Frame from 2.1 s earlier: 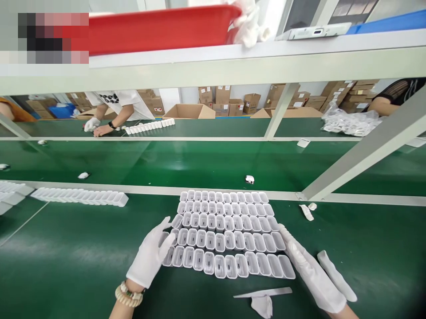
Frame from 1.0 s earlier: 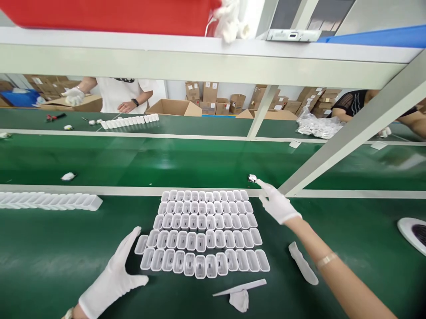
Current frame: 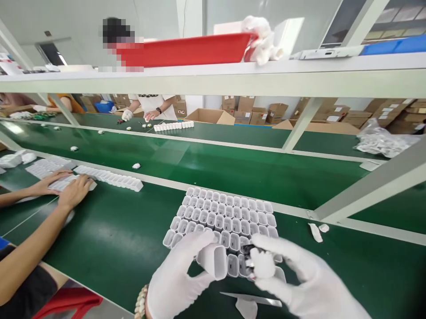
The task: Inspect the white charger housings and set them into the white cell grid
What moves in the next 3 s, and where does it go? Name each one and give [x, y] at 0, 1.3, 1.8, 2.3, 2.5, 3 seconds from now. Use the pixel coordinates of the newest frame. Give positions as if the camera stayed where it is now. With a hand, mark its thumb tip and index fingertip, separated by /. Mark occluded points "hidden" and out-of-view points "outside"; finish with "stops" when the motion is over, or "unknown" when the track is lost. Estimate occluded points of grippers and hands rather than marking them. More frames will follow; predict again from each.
white charger housing: [213, 261] [224, 272] [217, 264] [220, 269] [222, 272] [225, 277]
black and white charger insert: [260, 263] hidden [231, 263] [234, 269] [238, 272] hidden
left hand: [212, 267]/[213, 237] [227, 278]/[231, 254] [226, 273]/[219, 248] [227, 279]/[223, 252] [232, 286]/[229, 256] [228, 288]/[233, 262]

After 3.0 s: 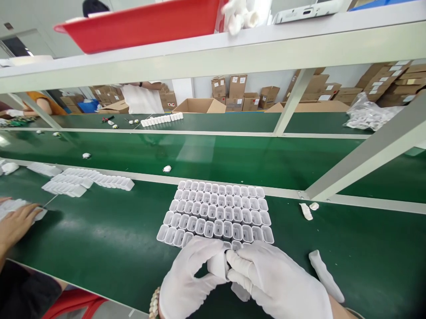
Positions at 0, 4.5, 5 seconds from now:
white charger housing: [218, 264] [313, 178] hidden
black and white charger insert: [166, 168] [166, 168] [240, 178]
left hand: [222, 274]/[224, 250] [162, 243]/[165, 234] [166, 241]/[168, 248]
right hand: [232, 268]/[240, 286] [270, 178]/[272, 174] [257, 178]/[259, 174]

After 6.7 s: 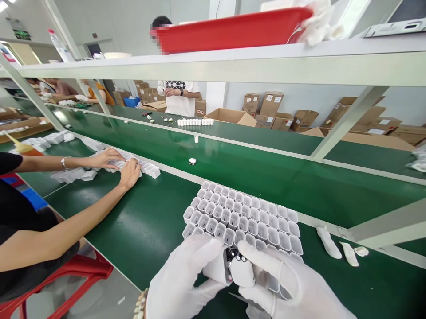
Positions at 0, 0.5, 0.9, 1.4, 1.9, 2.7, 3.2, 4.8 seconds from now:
white charger housing: [217, 266] [223, 272] [220, 263] [224, 261] [259, 179] [368, 211] stops
black and white charger insert: [238, 269] [239, 270] [228, 259] hidden hidden hidden hidden hidden
white charger housing: [189, 231] [189, 231] [189, 231] [189, 231] [189, 231] [176, 219] [202, 240] [219, 258]
black and white charger insert: [192, 160] [192, 160] [192, 160] [192, 160] [192, 160] [211, 164] [225, 227] [232, 260]
left hand: [219, 268]/[230, 249] [224, 278]/[230, 248] [196, 244]/[196, 225] [171, 228]/[169, 218] [185, 226]/[193, 225] [184, 223]/[181, 222] [204, 251]/[210, 232] [222, 272]/[220, 247]

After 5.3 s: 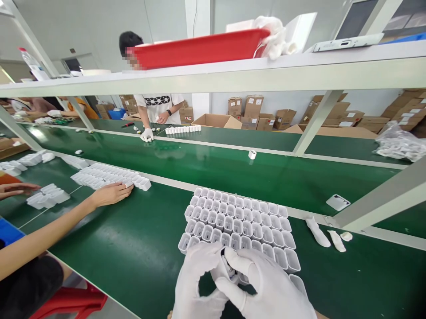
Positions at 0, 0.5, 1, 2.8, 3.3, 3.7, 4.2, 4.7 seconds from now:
white charger housing: [222, 266] [270, 185] [362, 205] stops
white fabric finger sleeve: [317, 232] [317, 232] [317, 232] [317, 232] [320, 232] [297, 256] [259, 253] [242, 248]
small white cloth scrap: hidden hidden [259, 317] [312, 258] [313, 262] stops
right hand: [221, 278]/[224, 281] [263, 183]/[266, 180] [283, 194]/[286, 184] [299, 250]/[301, 236] [308, 225]/[318, 240] [304, 250]/[297, 272] outside/[231, 248] [225, 302]/[217, 231]

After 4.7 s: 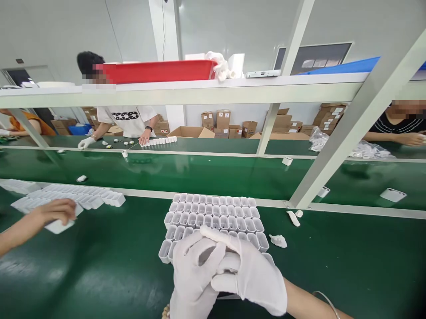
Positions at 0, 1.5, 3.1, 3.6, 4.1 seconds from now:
left hand: [215, 264]/[217, 249] [192, 278]/[184, 259] unknown
right hand: [207, 291]/[198, 230] [207, 279]/[235, 286] [220, 285]/[204, 255] [221, 284]/[216, 290] [209, 270]/[203, 271]

